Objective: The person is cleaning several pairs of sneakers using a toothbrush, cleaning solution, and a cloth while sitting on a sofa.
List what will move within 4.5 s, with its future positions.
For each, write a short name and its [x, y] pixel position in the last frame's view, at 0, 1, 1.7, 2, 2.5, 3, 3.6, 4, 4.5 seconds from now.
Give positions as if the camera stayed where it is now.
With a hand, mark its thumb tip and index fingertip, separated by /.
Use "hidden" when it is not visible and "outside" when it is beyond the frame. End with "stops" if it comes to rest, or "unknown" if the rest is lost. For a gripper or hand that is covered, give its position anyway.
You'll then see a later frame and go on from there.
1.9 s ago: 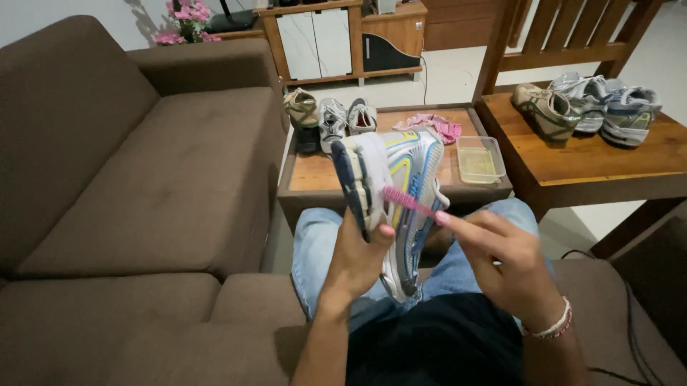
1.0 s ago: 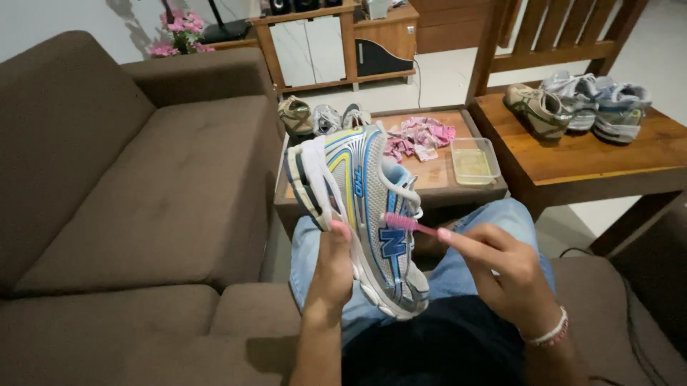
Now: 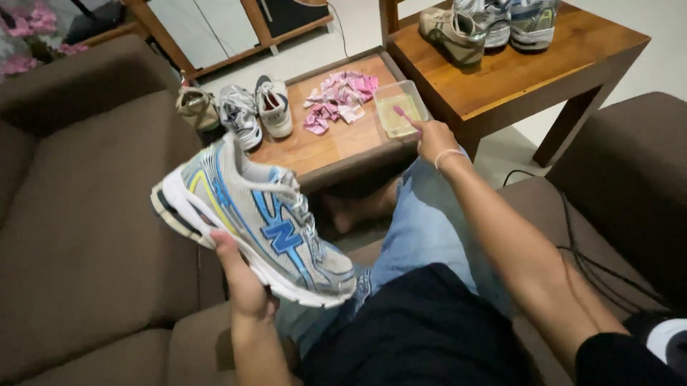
silver, blue and yellow sneaker: [258, 223] [269, 225] [268, 231] [260, 247] [257, 247] [241, 250] [254, 249] stops
pink toothbrush: [409, 120] [381, 124] [326, 216] [316, 231] [320, 230] [323, 238] [325, 236] [318, 277] [331, 268]
left hand: [211, 225]/[241, 191] [234, 219]/[260, 195] [233, 251]/[264, 205] [209, 252]/[266, 205] [224, 248]/[255, 205] [210, 252]/[237, 208] [225, 253]/[248, 208] [232, 253]/[254, 210] [233, 261]/[243, 205]
right hand: [419, 139]/[407, 126] [402, 152]/[389, 133] [365, 239]/[338, 224] [353, 255]/[329, 235] [357, 254]/[332, 235] [367, 258]/[338, 239] [363, 258]/[335, 240] [361, 274]/[332, 259] [359, 265]/[349, 259]

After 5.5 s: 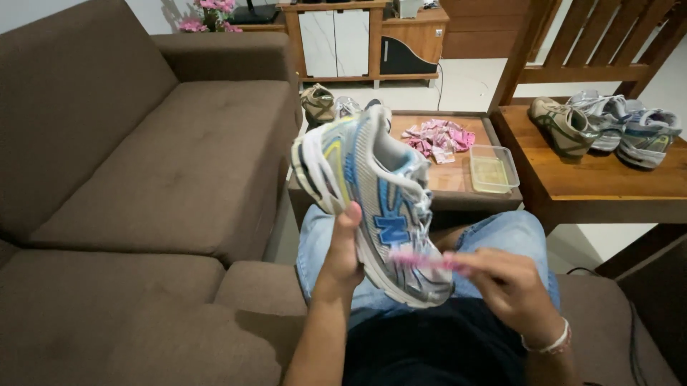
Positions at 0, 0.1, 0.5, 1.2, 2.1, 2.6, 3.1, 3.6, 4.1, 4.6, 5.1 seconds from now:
silver, blue and yellow sneaker: [378, 208] [388, 208] [397, 204] [379, 205] [345, 215] [351, 209] [359, 189] [368, 199] [370, 195] [372, 190] [394, 194]
pink toothbrush: [432, 262] [437, 251] [443, 246] [446, 235] [456, 270] [452, 254] [494, 208] [497, 186] [502, 223] [486, 254] [467, 288]
left hand: [355, 204]/[382, 182] [371, 211]/[385, 177] [393, 217]/[393, 178] [365, 206]/[379, 170] [328, 249]/[341, 209] [334, 235]/[354, 199] [363, 183]/[351, 171] [381, 199]/[362, 184] [378, 198]/[365, 178] [379, 200]/[363, 172] [404, 206]/[397, 173]
right hand: [463, 268]/[448, 254] [471, 262]/[458, 248] [470, 259]/[458, 244] [468, 258]/[456, 245] [488, 280]/[473, 269] [481, 270]/[466, 263] [499, 227]/[501, 207] [500, 198]/[498, 185] [485, 289]/[479, 241] unknown

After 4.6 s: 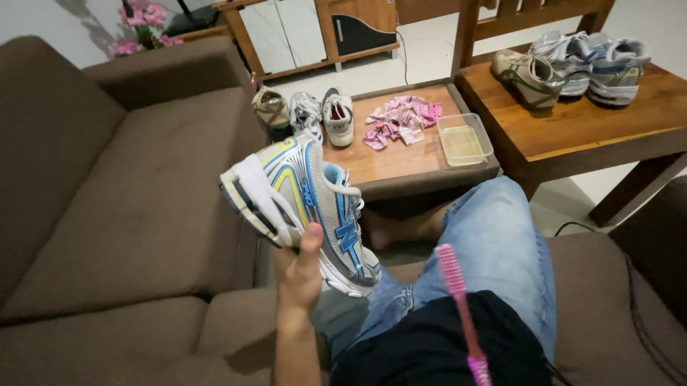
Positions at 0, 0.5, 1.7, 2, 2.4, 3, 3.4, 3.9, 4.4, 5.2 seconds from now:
silver, blue and yellow sneaker: [309, 212] [324, 219] [327, 226] [334, 230] [337, 223] [341, 229] [351, 241] [337, 231] [335, 240] [331, 239]
pink toothbrush: [448, 248] [434, 293] [366, 257] [371, 268] [393, 232] [411, 243] [416, 255] [388, 273] [391, 254] [402, 249]
left hand: [316, 224]/[298, 192] [332, 236]/[326, 191] [304, 226]/[330, 201] [307, 224]/[333, 195] [302, 216]/[331, 195] [314, 219]/[341, 201] [322, 232]/[350, 210] [305, 224]/[336, 198] [306, 228]/[337, 199] [306, 230]/[334, 196]

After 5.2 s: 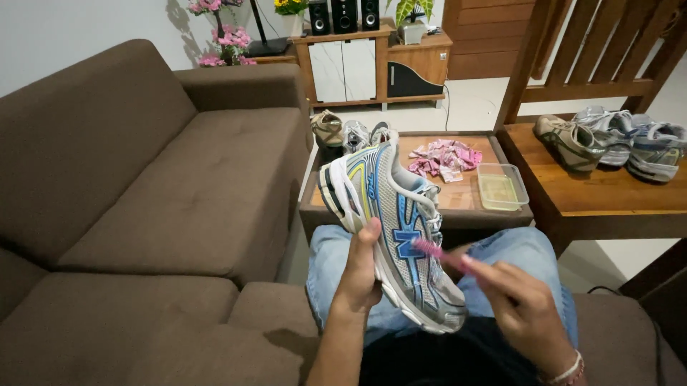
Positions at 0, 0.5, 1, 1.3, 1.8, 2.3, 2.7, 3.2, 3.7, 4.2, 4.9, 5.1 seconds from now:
silver, blue and yellow sneaker: [392, 232] [394, 233] [393, 234] [392, 235] [387, 236] [404, 241] [405, 241] [408, 242] [405, 239] stops
pink toothbrush: [448, 256] [445, 264] [441, 265] [432, 257] [444, 254] [442, 262] [441, 287] [452, 266] [453, 269] [450, 272] [460, 260] [444, 276]
left hand: [376, 218]/[398, 199] [378, 219]/[401, 206] [373, 220]/[394, 206] [371, 219]/[392, 204] [366, 221]/[390, 209] [384, 226]/[406, 212] [385, 225]/[411, 211] [389, 229]/[411, 211] [386, 227]/[408, 209] [377, 226]/[401, 210] [385, 227]/[407, 205] [388, 229]/[408, 209]
right hand: [478, 286]/[464, 254] [479, 286]/[462, 256] [476, 285]/[458, 257] [469, 276]/[450, 248] [481, 278]/[465, 251] [480, 284]/[466, 258] [484, 299]/[468, 271] [489, 291]/[475, 262] [491, 296]/[477, 268] [493, 296]/[476, 268] [492, 291]/[481, 261] [486, 299]/[469, 271]

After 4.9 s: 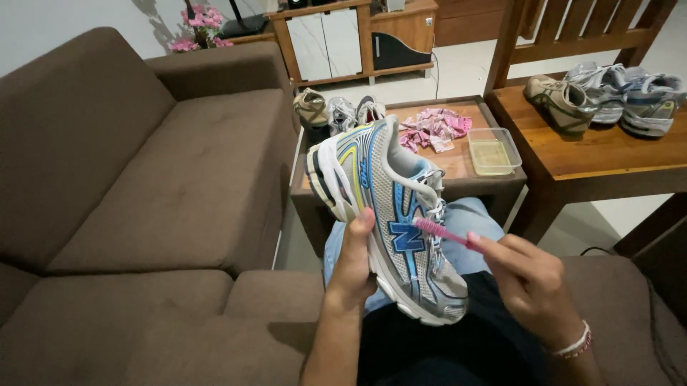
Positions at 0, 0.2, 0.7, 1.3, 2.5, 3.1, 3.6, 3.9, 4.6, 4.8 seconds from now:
pink toothbrush: [451, 236] [435, 253] [428, 276] [451, 255] [460, 243] [452, 244] [454, 242] [445, 233] [432, 246] [432, 247]
left hand: [369, 209]/[392, 183] [372, 210]/[393, 187] [364, 207]/[390, 187] [360, 207]/[387, 189] [375, 211]/[405, 193] [357, 208]/[387, 188] [384, 217]/[398, 186] [377, 216]/[399, 190] [373, 222]/[398, 189] [372, 223]/[395, 192]
right hand: [485, 265]/[472, 236] [479, 273]/[460, 247] [478, 274]/[455, 257] [489, 274]/[468, 251] [492, 269]/[476, 244] [487, 275]/[470, 250] [489, 265]/[472, 239] [479, 259]/[466, 232] [478, 261]/[466, 234] [475, 264]/[459, 237]

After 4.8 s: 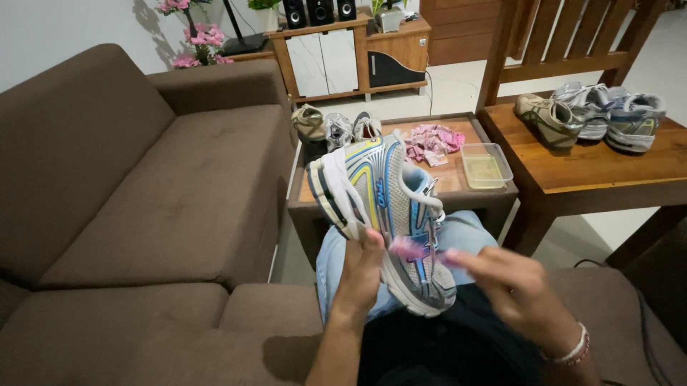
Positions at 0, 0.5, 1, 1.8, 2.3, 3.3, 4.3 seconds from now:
silver, blue and yellow sneaker: [386, 220] [389, 211] [390, 207] [392, 207] [395, 209] [378, 219] [375, 227]
pink toothbrush: [429, 254] [436, 234] [452, 211] [449, 209] [461, 206] [429, 233] [419, 271]
left hand: [372, 230]/[393, 201] [398, 246]/[397, 196] [416, 257]/[396, 195] [420, 258]/[403, 200] [421, 256]/[401, 209] [325, 225]/[372, 195] [345, 220]/[379, 203]
right hand: [472, 271]/[456, 244] [471, 260]/[458, 231] [475, 248]/[465, 221] [475, 248]/[460, 225] [481, 245]/[471, 217] [464, 261]/[450, 233] [468, 274]/[446, 253]

